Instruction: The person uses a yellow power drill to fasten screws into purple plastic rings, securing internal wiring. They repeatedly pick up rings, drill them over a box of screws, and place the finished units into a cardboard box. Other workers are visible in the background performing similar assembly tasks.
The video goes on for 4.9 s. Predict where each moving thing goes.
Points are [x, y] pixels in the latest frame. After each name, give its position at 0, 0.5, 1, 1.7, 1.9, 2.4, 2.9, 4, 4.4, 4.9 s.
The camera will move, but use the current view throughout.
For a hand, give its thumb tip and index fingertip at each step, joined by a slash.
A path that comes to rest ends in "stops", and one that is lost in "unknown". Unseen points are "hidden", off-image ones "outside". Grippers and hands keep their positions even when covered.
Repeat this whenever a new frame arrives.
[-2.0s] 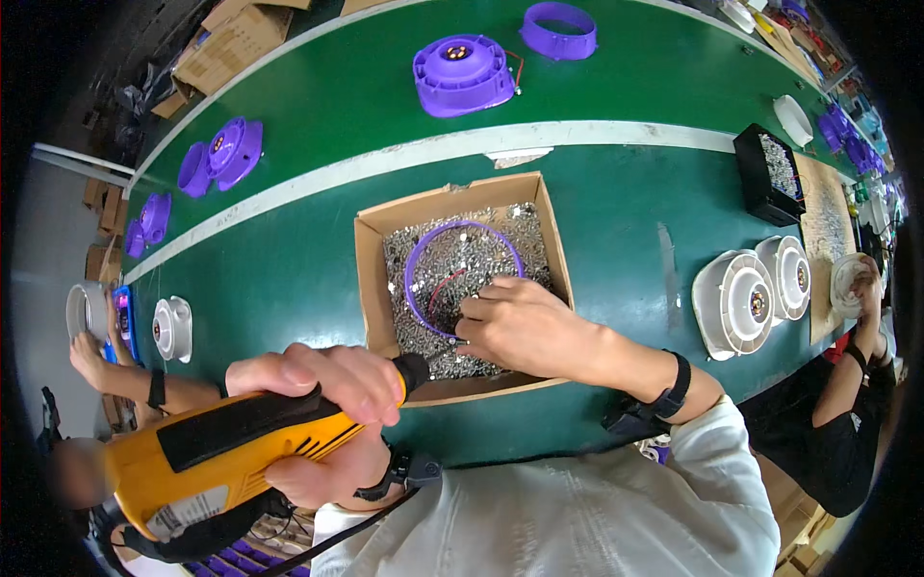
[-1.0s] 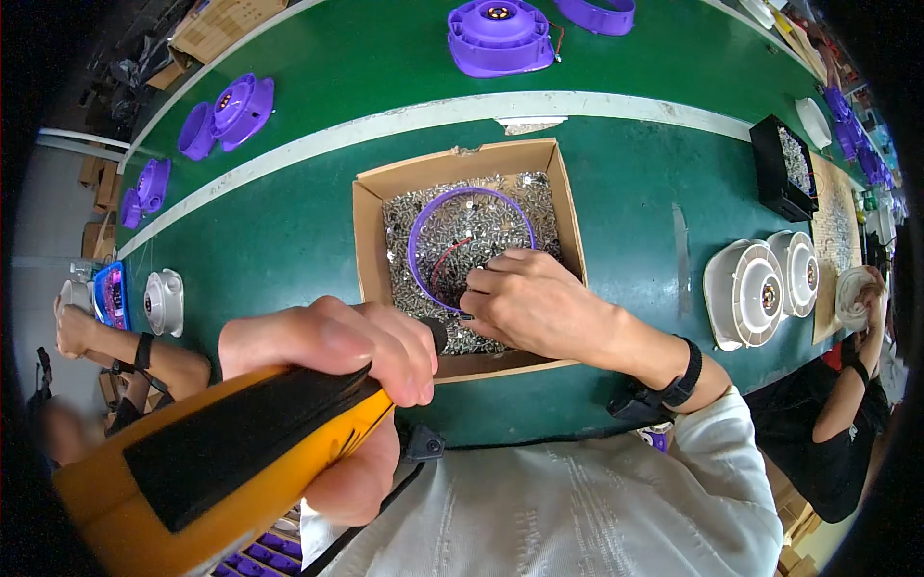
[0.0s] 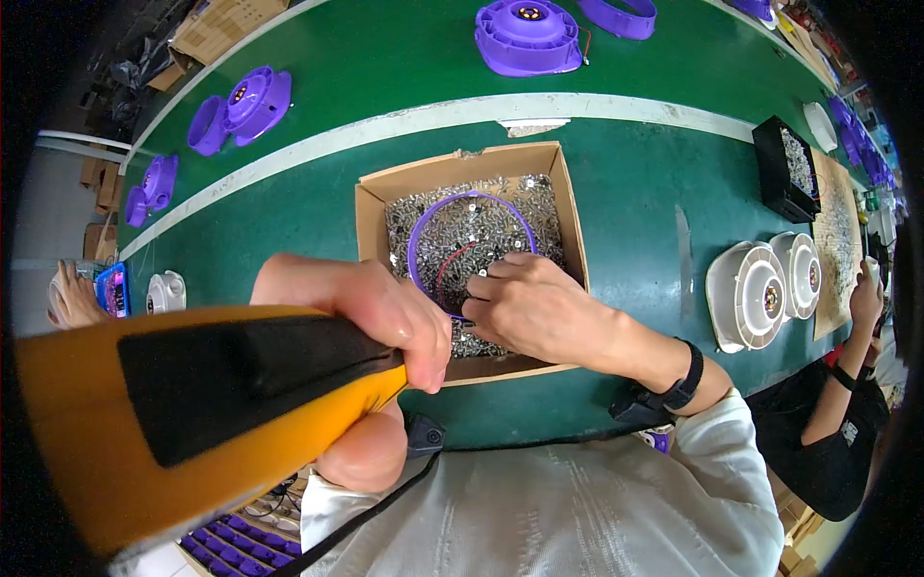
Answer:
yellow power drill: [231, 404] [249, 455] [300, 476] [331, 489] [277, 481] [241, 382] [265, 338] [285, 319] stops
purple plastic ring with wire: [472, 257] [478, 259] [482, 258] [488, 261] [486, 262] [482, 265] [466, 266] [322, 288] [112, 198] [330, 19]
left hand: [336, 484]/[378, 278] [317, 551]/[334, 324] [427, 546]/[416, 326] [495, 532]/[477, 349] [426, 532]/[372, 330] [212, 399]/[234, 325] [235, 344]/[258, 297] [248, 321]/[275, 288] [259, 318]/[283, 286] [264, 321]/[290, 287]
right hand: [484, 330]/[495, 318] [484, 328]/[491, 316] [485, 331]/[491, 318] [490, 313]/[489, 303] [490, 315]/[488, 305] [473, 328]/[476, 290] [468, 323]/[457, 266] [532, 231]/[526, 216] [344, 124]/[355, 110] [366, 53]/[379, 49]

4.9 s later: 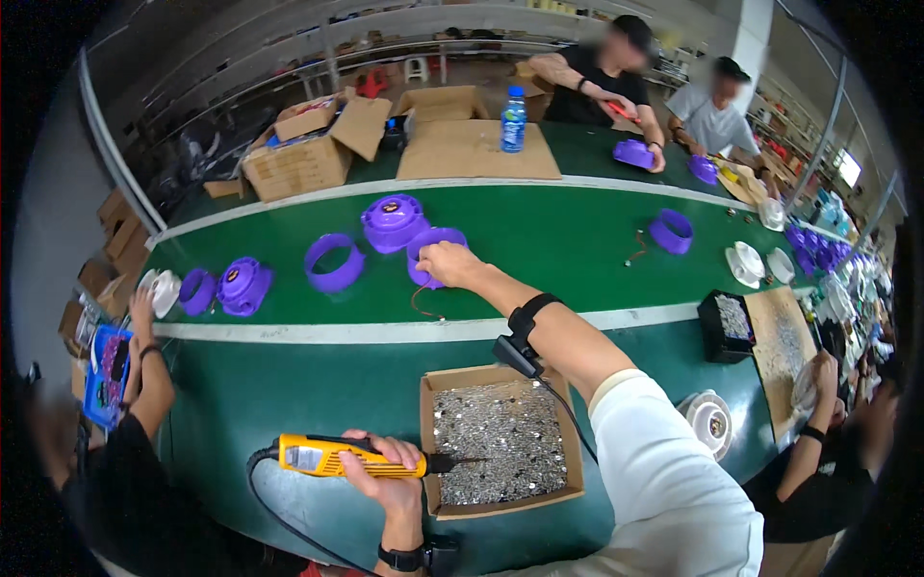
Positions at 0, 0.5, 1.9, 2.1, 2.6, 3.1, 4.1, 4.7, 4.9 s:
yellow power drill: [358, 459] [352, 458] [351, 458] [350, 456] [352, 458] [318, 505] [462, 477] [488, 457] [488, 451]
purple plastic ring with wire: [437, 257] [589, 237] stops
purple plastic ring with wire: [333, 263] [333, 263] [333, 263] [333, 263] [489, 258] [530, 374] [514, 424] stops
left hand: [334, 454]/[360, 434] [328, 453]/[352, 431] [358, 456]/[366, 433] [354, 456]/[363, 432] [350, 454]/[361, 432] [306, 514]/[322, 464] [483, 518]/[471, 433] [545, 479]/[510, 409] [544, 479]/[512, 407]
right hand: [418, 266]/[425, 264] [534, 261]/[539, 237] [419, 297]/[430, 281] [440, 275]/[442, 268] [486, 278]/[492, 264] [542, 414]/[526, 401] [521, 471]/[514, 466] stops

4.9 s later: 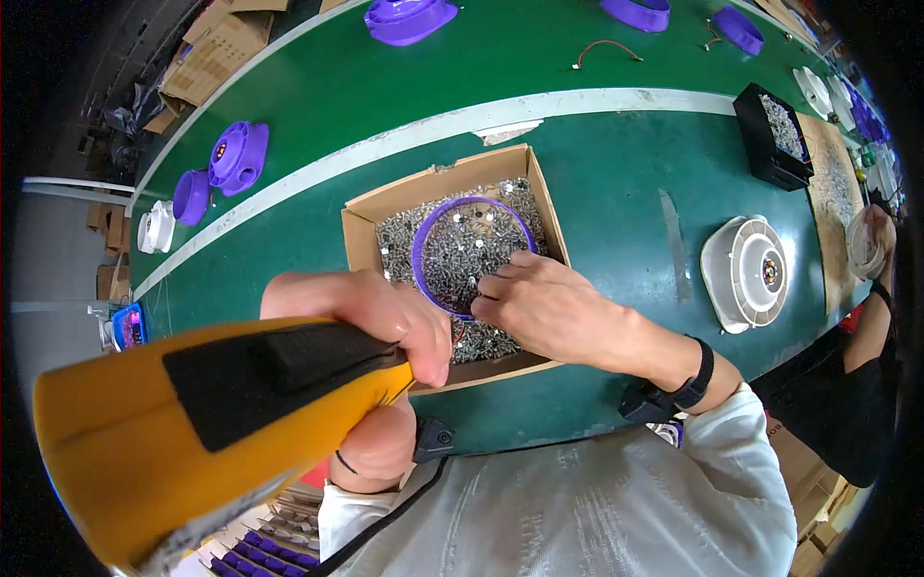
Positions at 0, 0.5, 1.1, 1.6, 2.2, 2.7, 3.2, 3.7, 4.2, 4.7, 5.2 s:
yellow power drill: [238, 411] [230, 399] [270, 418] [255, 417] [247, 381] [269, 347] [276, 345] [279, 345] [230, 512] [338, 564] [274, 564]
purple plastic ring with wire: [474, 258] [479, 255] [478, 255] [476, 258] [479, 257] [448, 185] [417, 192] [440, 235] [485, 309] [475, 336] [437, 346]
left hand: [355, 472]/[365, 271] [276, 479]/[307, 291] [365, 480]/[385, 278] [383, 480]/[400, 273] [218, 395]/[238, 326] [242, 352]/[262, 315] [252, 352]/[269, 313] [253, 353]/[270, 311] [233, 560]/[191, 493] outside outside
right hand: [503, 320]/[497, 313] [506, 319]/[500, 309] [507, 318]/[498, 313] [505, 319]/[501, 313] [485, 325]/[492, 305] [470, 190]/[492, 195] [447, 135]/[466, 159] [507, 158]/[506, 211] [476, 219]/[451, 211] [458, 251]/[436, 236] [448, 274]/[417, 257]

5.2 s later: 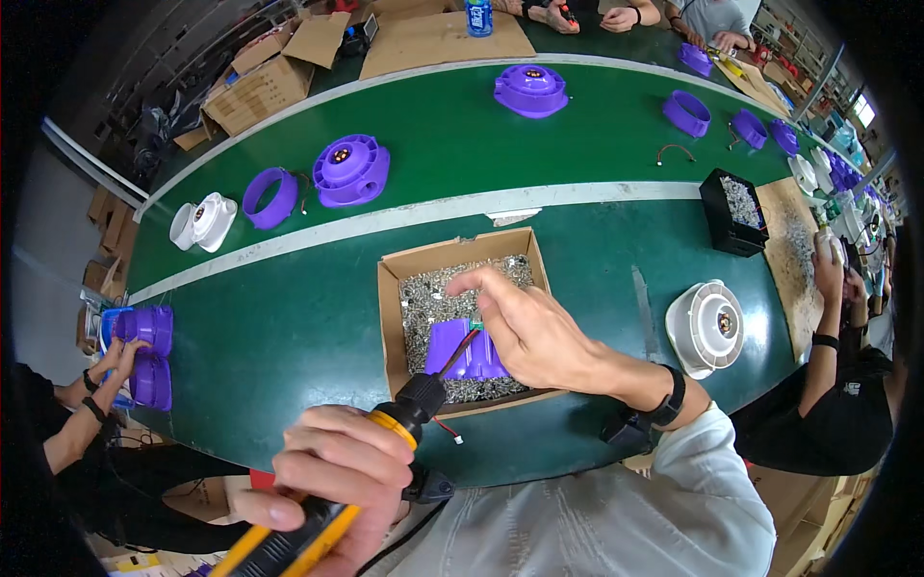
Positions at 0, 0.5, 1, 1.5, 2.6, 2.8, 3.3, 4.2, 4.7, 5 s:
yellow power drill: [332, 498] [296, 512] [364, 521] [373, 515] [230, 511] [214, 495] [193, 506] [191, 450] [183, 471] [208, 480]
purple plastic ring with wire: [474, 351] [473, 344] [475, 348] [470, 362] [406, 386] [409, 388] [404, 364] [412, 377] [406, 356] [400, 350]
left hand: outside/[298, 519] outside/[234, 545] outside outside/[345, 573] outside/[180, 506] [177, 548]/[157, 478] [172, 559]/[150, 497] [151, 489]/[149, 428] [176, 510]/[161, 430] [228, 516]/[201, 434]
right hand: [487, 299]/[464, 287] [502, 299]/[475, 263] [487, 288]/[462, 259] [471, 297]/[442, 284] [426, 339]/[396, 300] [421, 351]/[392, 319] [434, 324]/[408, 289] [424, 374]/[436, 378] [420, 415]/[414, 398] [406, 417]/[398, 395]

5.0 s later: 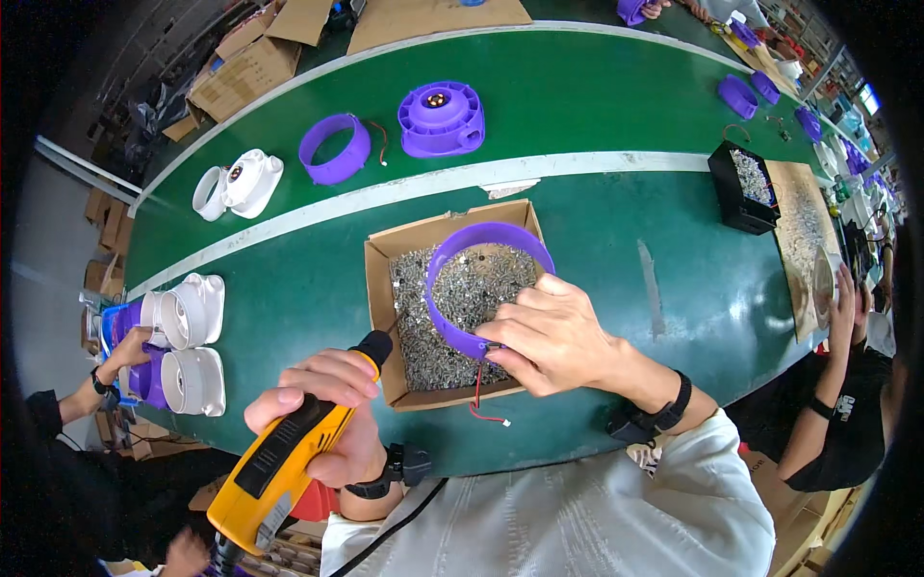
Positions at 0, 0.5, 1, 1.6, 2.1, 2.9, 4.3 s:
yellow power drill: [292, 450] [309, 459] [327, 481] [268, 455] [251, 371] [310, 371] [300, 421]
purple plastic ring with wire: [489, 288] [486, 310] [491, 294] [514, 182] [445, 286] [454, 320] [569, 39]
purple plastic ring with wire: [335, 149] [335, 149] [335, 149] [335, 149] [335, 149] [335, 149] [380, 122]
left hand: [320, 493]/[282, 392] [346, 497]/[308, 402] [374, 496]/[334, 416] [300, 475]/[276, 399] [288, 474]/[249, 397] [320, 385]/[317, 346] [313, 416]/[304, 416]
right hand: [495, 358]/[490, 335] [534, 339]/[556, 339] [571, 266]/[563, 286] [540, 229]/[546, 206] [462, 255]/[466, 260] [445, 256]/[446, 273] [395, 152]/[392, 139]

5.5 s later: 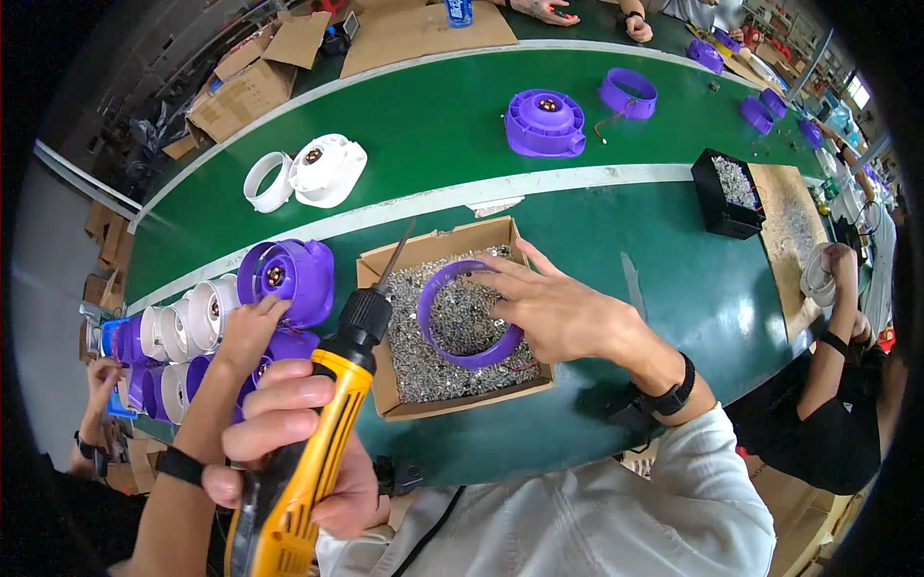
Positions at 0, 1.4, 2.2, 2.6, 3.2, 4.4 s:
yellow power drill: [306, 454] [304, 304] [314, 299] [311, 286] [304, 308] [333, 329]
purple plastic ring with wire: [471, 313] [469, 293] stops
left hand: [350, 519]/[207, 457] [326, 345]/[378, 249] [407, 327]/[417, 259] [389, 340]/[417, 271] [351, 334]/[381, 255] [503, 334]/[448, 268]
right hand: [529, 322]/[504, 310] [484, 351]/[497, 346] stops

